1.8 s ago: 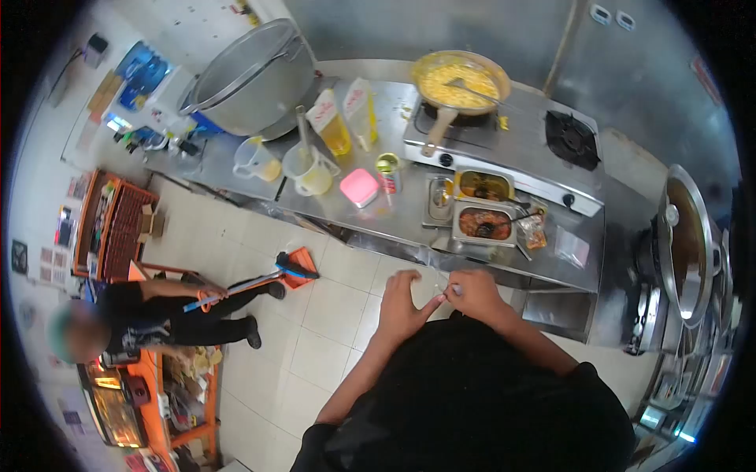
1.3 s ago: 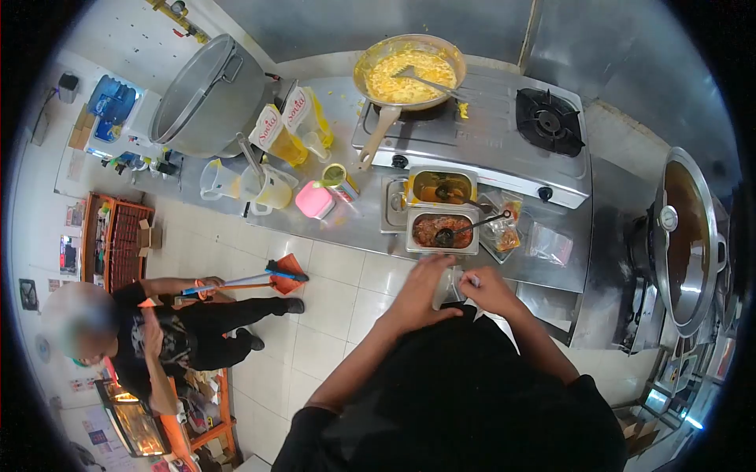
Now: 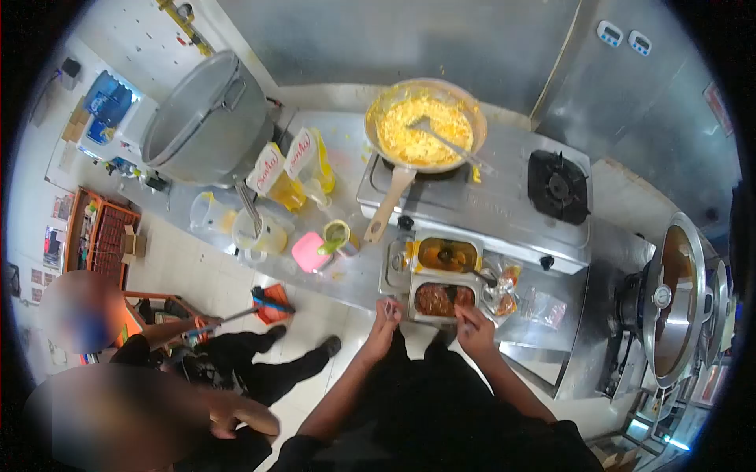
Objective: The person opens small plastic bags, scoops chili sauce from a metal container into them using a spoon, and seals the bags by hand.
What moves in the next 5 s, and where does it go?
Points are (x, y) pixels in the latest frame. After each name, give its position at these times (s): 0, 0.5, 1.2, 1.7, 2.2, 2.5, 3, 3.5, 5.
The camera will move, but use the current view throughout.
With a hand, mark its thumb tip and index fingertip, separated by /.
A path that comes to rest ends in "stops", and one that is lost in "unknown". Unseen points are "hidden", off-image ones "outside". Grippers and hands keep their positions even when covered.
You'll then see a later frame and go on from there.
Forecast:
black long-handled spoon: (462, 307) (447, 308) (458, 296) (471, 297) (495, 294) (492, 299) (485, 324) (501, 301) (474, 307)
small clear plastic bag: (391, 310) (397, 315) (396, 318) (405, 315) (436, 302) (447, 296) (448, 299) (433, 296) (521, 324)
bunch of empty plastic bags: hidden hidden (459, 324) (479, 325) (501, 331) (496, 339) (505, 356) (521, 325) (556, 337)
left hand: (398, 310)/(395, 304) (407, 317)/(401, 307) (405, 318)/(400, 310) (418, 321)/(405, 305) (454, 312)/(437, 284) (463, 308)/(442, 278) (462, 306)/(449, 275) (454, 304)/(435, 278) (519, 330)/(519, 326)
right hand: (459, 312)/(458, 306) (444, 306)/(443, 303) (457, 291)/(453, 293) (484, 292)/(481, 291) (513, 294)/(506, 291) (507, 301)/(499, 295) (491, 334)/(488, 329) (511, 304)/(508, 294) (542, 325)/(543, 321)

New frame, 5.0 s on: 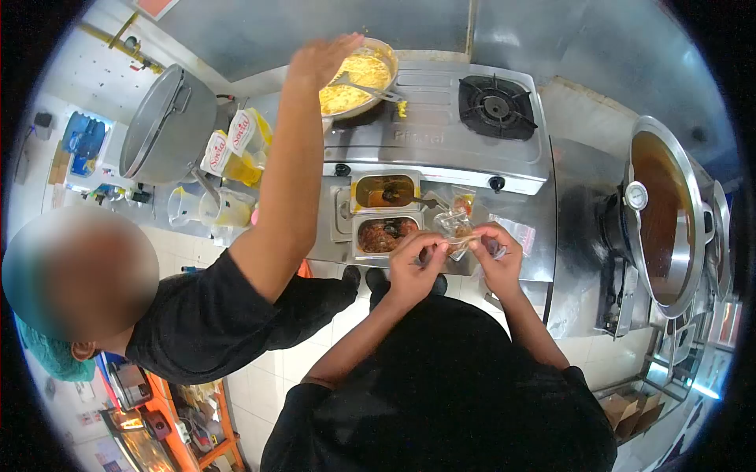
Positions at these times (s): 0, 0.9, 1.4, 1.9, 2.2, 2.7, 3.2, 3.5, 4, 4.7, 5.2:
small clear plastic bag: (458, 243) (488, 261) (484, 251) (471, 236) stops
small clear plastic bag: hidden hidden hidden hidden hidden hidden (350, 398) (345, 412) (360, 410) (368, 391) (384, 388)
bunch of empty plastic bags: (496, 250) (522, 270) hidden hidden hidden hidden (376, 410) (385, 418) (395, 414) (407, 394) (396, 391)
left hand: (444, 245)/(442, 240) (489, 257)/(492, 252) (439, 283)/(444, 261) (365, 351)/(372, 351) (367, 404)/(375, 396) (368, 413)/(376, 403) (357, 400)/(350, 391) (333, 410)/(329, 405) (342, 411)/(345, 408) (352, 395)/(339, 393) (378, 388)/(380, 380)
right hand: (474, 237)/(476, 234) (504, 260)/(505, 255) (498, 242)/(497, 239) (470, 312)/(467, 305) (461, 366)/(456, 360) (442, 359)/(446, 347) (345, 400)/(337, 383) (356, 409)/(344, 397) (368, 405)/(364, 398) (383, 381)/(383, 377) (381, 388)/(385, 384)

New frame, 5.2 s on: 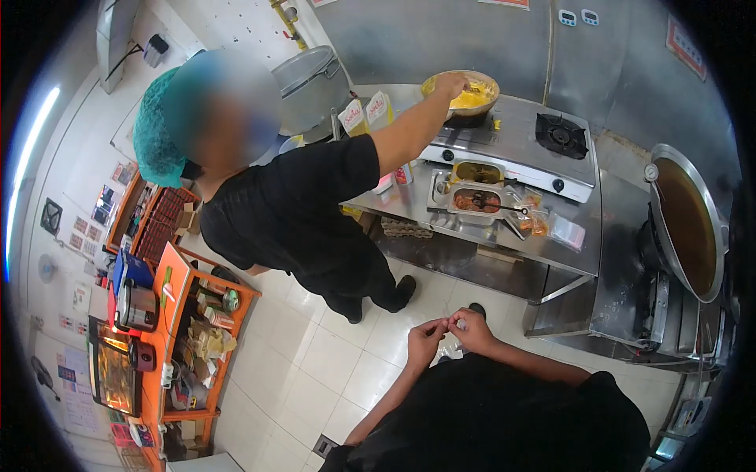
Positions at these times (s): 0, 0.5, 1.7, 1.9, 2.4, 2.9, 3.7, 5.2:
small clear plastic bag: (450, 324) (450, 329) (558, 253) (557, 226) (522, 195) (520, 193) (518, 207) (465, 213)
bunch of empty plastic bags: (461, 328) (462, 329) (584, 270) (584, 238) (560, 216) (532, 195) hidden (497, 232)
left hand: (445, 321)/(446, 318) (441, 323)/(445, 321) (448, 153)/(439, 158) (439, 148)/(437, 160) (522, 197)/(518, 199) (515, 190)/(517, 195) (517, 198)/(515, 199) (460, 208)/(451, 194)
right hand: (448, 322)/(452, 320) (447, 328)/(452, 324) (569, 254)/(565, 247) (567, 222)/(566, 223) (526, 195)/(528, 192) (522, 195)/(526, 185) (523, 211)/(517, 201) (478, 218)/(483, 212)

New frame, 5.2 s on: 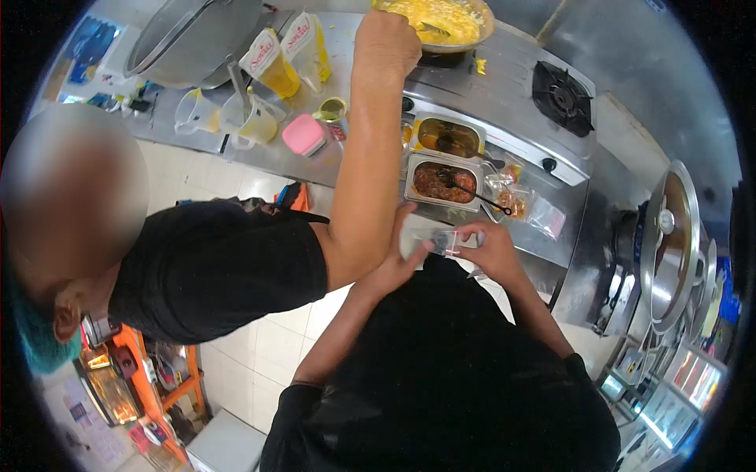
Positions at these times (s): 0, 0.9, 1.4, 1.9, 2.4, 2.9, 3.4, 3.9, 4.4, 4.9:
black long-handled spoon: (475, 195) (473, 184) (459, 187) (460, 192) (455, 191) (463, 183) (465, 194) (458, 192) (473, 183) (496, 181)
small clear plastic bag: (437, 241) (395, 221) (392, 209) (389, 208) (392, 211) (391, 213) (396, 215) (397, 218) (399, 210) (428, 188)
bunch of empty plastic bags: (476, 270) hidden hidden hidden hidden (473, 217) hidden hidden hidden (508, 218)
left hand: (431, 240)/(419, 213) (389, 214)/(399, 204) (397, 203)/(398, 194) (397, 206)/(394, 196) (402, 209)/(400, 196) (410, 215)/(388, 196) (415, 213)/(393, 193) (416, 217)/(393, 198) (416, 213)/(392, 187) (441, 197)/(426, 163)
right hand: (454, 246)/(460, 232) (470, 184)/(468, 181) (466, 181)/(460, 182) (470, 184)/(465, 181) (459, 186)/(455, 186) (476, 177)/(471, 176) (463, 196)/(459, 191) (458, 190)/(453, 189) (488, 179)/(482, 177) (520, 180)/(513, 178)

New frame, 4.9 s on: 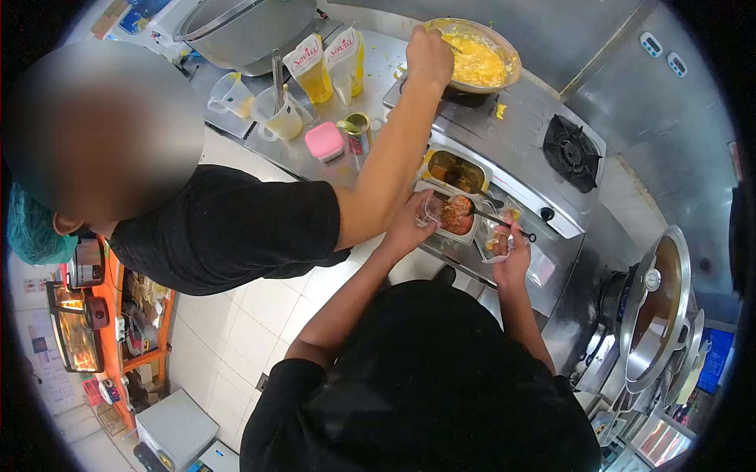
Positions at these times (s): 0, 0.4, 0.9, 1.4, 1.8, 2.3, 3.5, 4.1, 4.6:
black long-handled spoon: (493, 218) (496, 220) (475, 241) (504, 221) (479, 226) hidden (468, 220) stops
small clear plastic bag: (428, 212) (438, 212) (440, 219) (433, 211) (436, 213) (475, 224) (576, 262) (583, 264) (577, 267)
bunch of empty plastic bags: (497, 255) (504, 258) (504, 262) (503, 265) (496, 265) (485, 264) (569, 284) (574, 277) hidden
left hand: (438, 223)/(430, 189) (445, 225)/(442, 189) (448, 224)/(446, 191) (442, 220)/(439, 189) (445, 222)/(439, 189) (455, 223)/(457, 210) (548, 254)/(547, 251) (562, 260)/(561, 254) (553, 257)/(553, 255)
right hand: (515, 221)/(509, 218) (521, 220)/(513, 215) (482, 246)/(478, 242) (527, 226)/(518, 220) (489, 250)/(497, 233) (484, 227)/(486, 220) (564, 267)/(564, 266) stops

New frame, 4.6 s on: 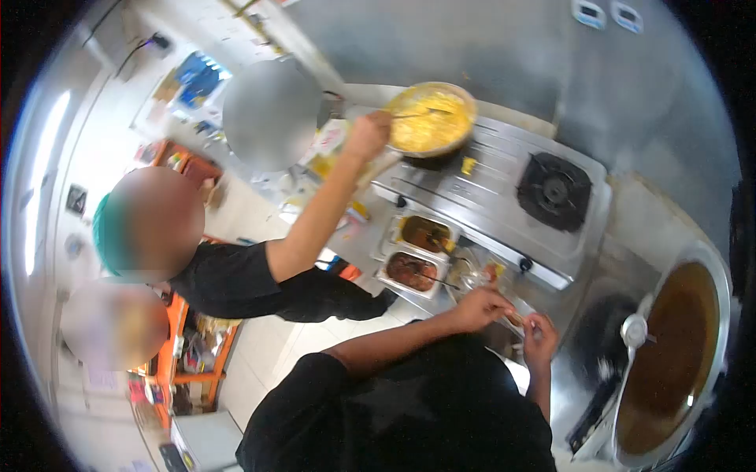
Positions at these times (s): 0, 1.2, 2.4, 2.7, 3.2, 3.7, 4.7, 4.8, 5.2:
small clear plastic bag: (516, 321) (448, 327) stops
small clear plastic bag: hidden hidden (310, 379) (310, 388) (293, 383) (293, 386) (307, 390) (307, 391) (318, 391)
left hand: (507, 311)/(510, 308) (353, 389)/(357, 388) (305, 386)/(310, 380) (294, 384)/(300, 381) (291, 379)/(298, 376) (292, 383)/(296, 379) (306, 388)/(304, 381) (306, 389)/(304, 382) (316, 391)/(321, 393)
right hand: (526, 318)/(528, 317) (430, 378)/(436, 377) (308, 356)/(316, 356) (319, 363)/(320, 364) (289, 388)/(293, 384) (291, 393)/(293, 385) (305, 393)/(309, 388) (307, 393)/(310, 389) (322, 398)/(324, 391)

